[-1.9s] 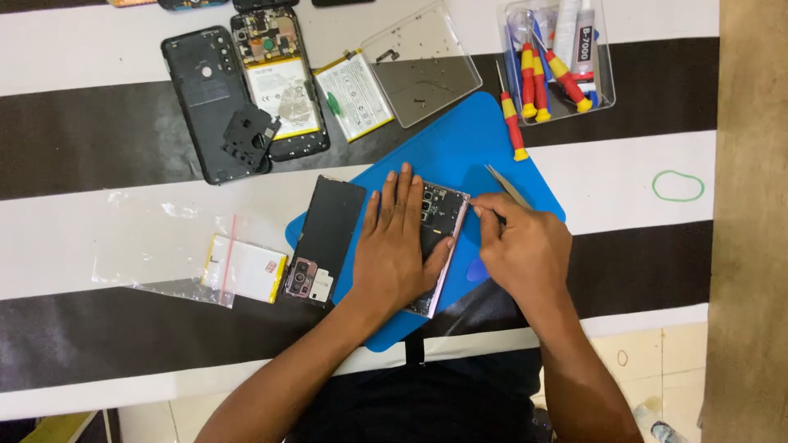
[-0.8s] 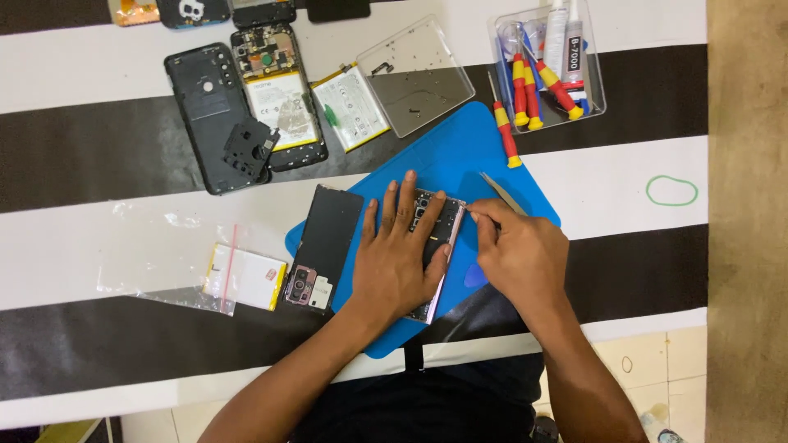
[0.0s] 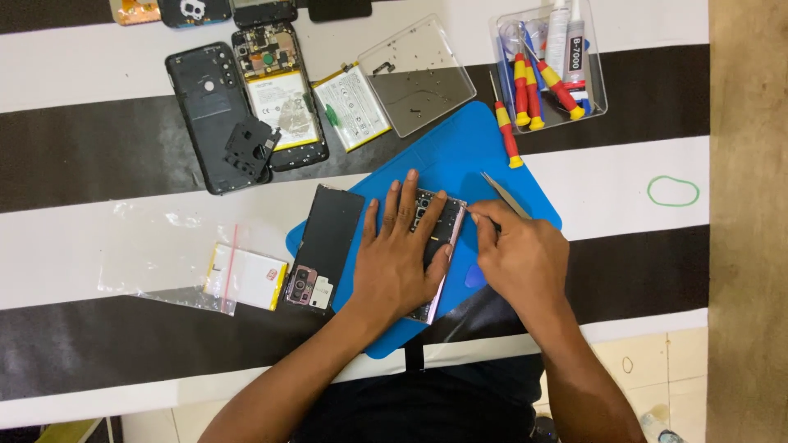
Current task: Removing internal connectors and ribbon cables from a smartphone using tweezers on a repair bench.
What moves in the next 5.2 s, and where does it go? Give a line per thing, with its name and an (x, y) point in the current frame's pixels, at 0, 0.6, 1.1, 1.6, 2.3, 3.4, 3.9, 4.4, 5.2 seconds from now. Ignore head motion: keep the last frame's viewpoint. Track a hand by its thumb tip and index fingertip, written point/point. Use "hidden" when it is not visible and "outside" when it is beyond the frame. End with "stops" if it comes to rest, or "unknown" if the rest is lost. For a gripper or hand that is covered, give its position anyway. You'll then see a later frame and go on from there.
small black screwdriver: (495, 228) (494, 226) (491, 225) (490, 226) (496, 216) (467, 208) (466, 209) (473, 222) (484, 246)
left hand: (448, 248)/(443, 194) (448, 246)/(444, 191) (447, 246)/(443, 191) (447, 247)/(443, 192) (449, 247)/(426, 185) (450, 246)/(410, 188) (449, 250)/(410, 190) (448, 246)/(409, 187) (448, 177)/(455, 178)
right hand: (484, 212)/(473, 217) (482, 212)/(474, 216) (481, 210)/(472, 212) (476, 211)/(469, 211) (486, 206)/(474, 208) (454, 196)/(447, 196) (454, 195)/(448, 199) (440, 188)/(433, 192) (481, 236)/(477, 232)

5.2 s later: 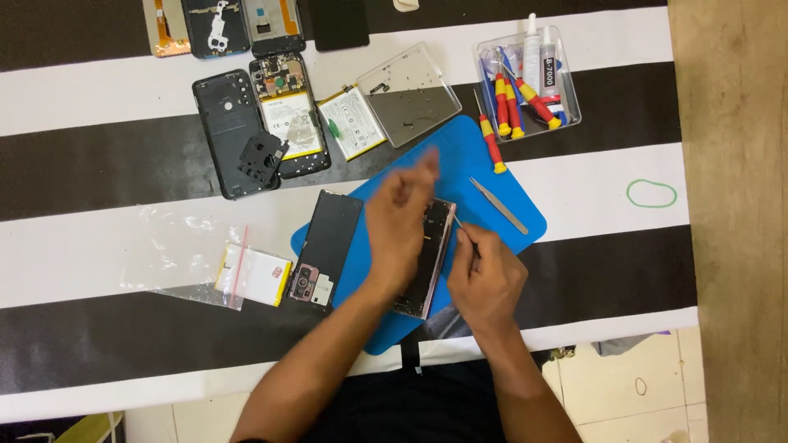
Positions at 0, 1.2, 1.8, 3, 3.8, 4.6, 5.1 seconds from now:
opened pink-framed smartphone: (426, 256) (429, 243) (402, 253) (390, 250) stops
metal tweezers: (500, 207) (500, 207) (493, 202) (470, 185) (459, 192) (486, 234) (514, 257)
small black screwdriver: (470, 242) (489, 234) (473, 251) stops
left hand: (430, 173)/(438, 176) (459, 267)/(409, 210) (395, 300)/(398, 230) (422, 248)/(414, 225) (420, 245)/(413, 225) (422, 245)/(412, 224) (461, 261)/(465, 264)
right hand: (466, 232)/(462, 229) (489, 230)/(483, 228) (502, 210)/(507, 205) (455, 196)/(460, 200) (446, 199)/(455, 207) (466, 235)/(471, 250) (499, 264)/(500, 262)

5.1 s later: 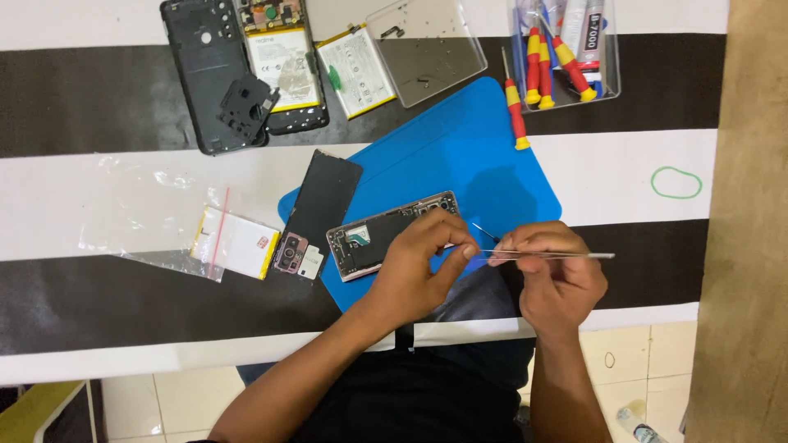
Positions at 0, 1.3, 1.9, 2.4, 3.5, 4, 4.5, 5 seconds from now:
metal tweezers: (548, 255) (548, 242) (522, 227) (517, 231) (517, 233) (517, 234) (523, 227) (517, 232)
left hand: (474, 246)/(478, 250) (389, 231)/(387, 225) (377, 242)/(377, 230) (376, 240)/(376, 230) (406, 241)/(410, 230) stops
right hand: (520, 255)/(518, 252) (526, 232)/(527, 237) (504, 223)/(505, 224) (502, 227)/(504, 226) (499, 227)/(501, 232) (498, 229)/(500, 234) (507, 220)/(504, 230) (498, 226)/(497, 234)

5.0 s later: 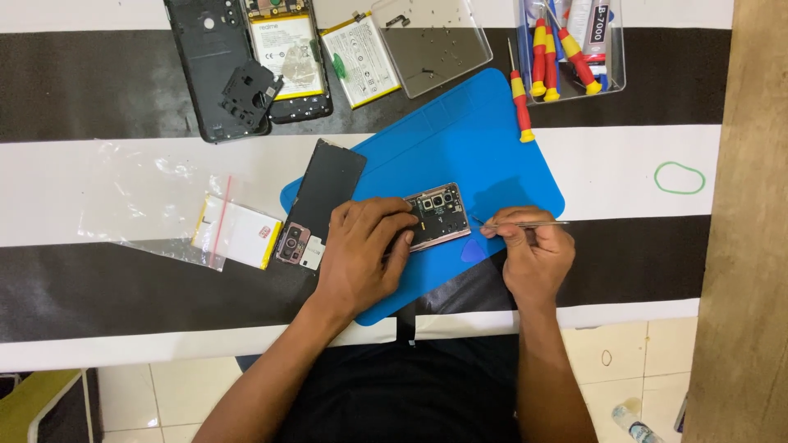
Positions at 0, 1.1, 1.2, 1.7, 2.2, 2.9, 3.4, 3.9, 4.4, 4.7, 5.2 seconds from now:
opened pink-framed smartphone: (415, 221) (415, 221) (415, 221) (415, 221) (415, 221) (413, 244) (405, 244) stops
metal tweezers: (522, 224) (550, 216) (551, 216) (549, 216) (555, 184) (547, 179) (547, 179) (533, 183) (488, 200) (469, 210) (463, 214)
left hand: (410, 231)/(416, 220) (470, 224)/(475, 216) (473, 214)/(468, 217) (409, 234)/(424, 230) (355, 286)/(328, 246) (362, 259)/(353, 232) (405, 185)/(407, 167) (418, 181)/(417, 174) stops
right hand: (503, 217)/(501, 227) (544, 206)/(536, 214) (546, 206)/(537, 212) (546, 206)/(537, 210) (562, 188)/(611, 169) (457, 281)/(462, 208) (375, 301)/(425, 271) (536, 189)/(530, 156) (470, 202)/(461, 193) (458, 213)/(445, 198) (462, 206)/(450, 217)

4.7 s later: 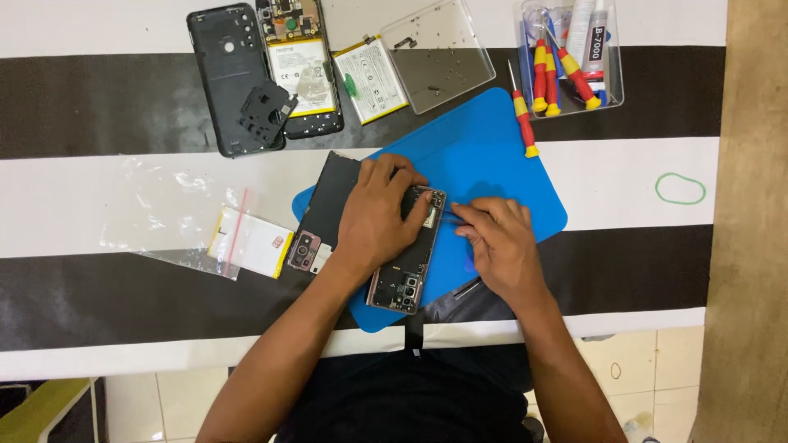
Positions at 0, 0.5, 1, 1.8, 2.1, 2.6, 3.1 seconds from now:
metal tweezers: (474, 219) (468, 224) (467, 227) (458, 250) (454, 253) (459, 244) (465, 225)
right hand: (463, 222)/(451, 208) (467, 216)/(455, 227) (467, 219)/(455, 227) (462, 239)/(449, 254) (460, 239)/(450, 256) (470, 236)/(452, 251) (471, 221)/(459, 227)

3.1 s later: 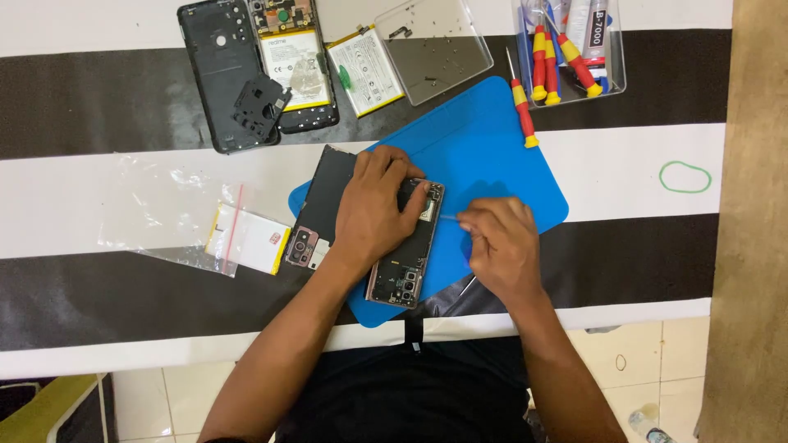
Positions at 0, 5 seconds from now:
metal tweezers: (463, 219) (503, 188)
left hand: (427, 183)/(419, 179) (549, 426)/(567, 412)
right hand: (470, 214)/(457, 221) (427, 326)/(429, 337)

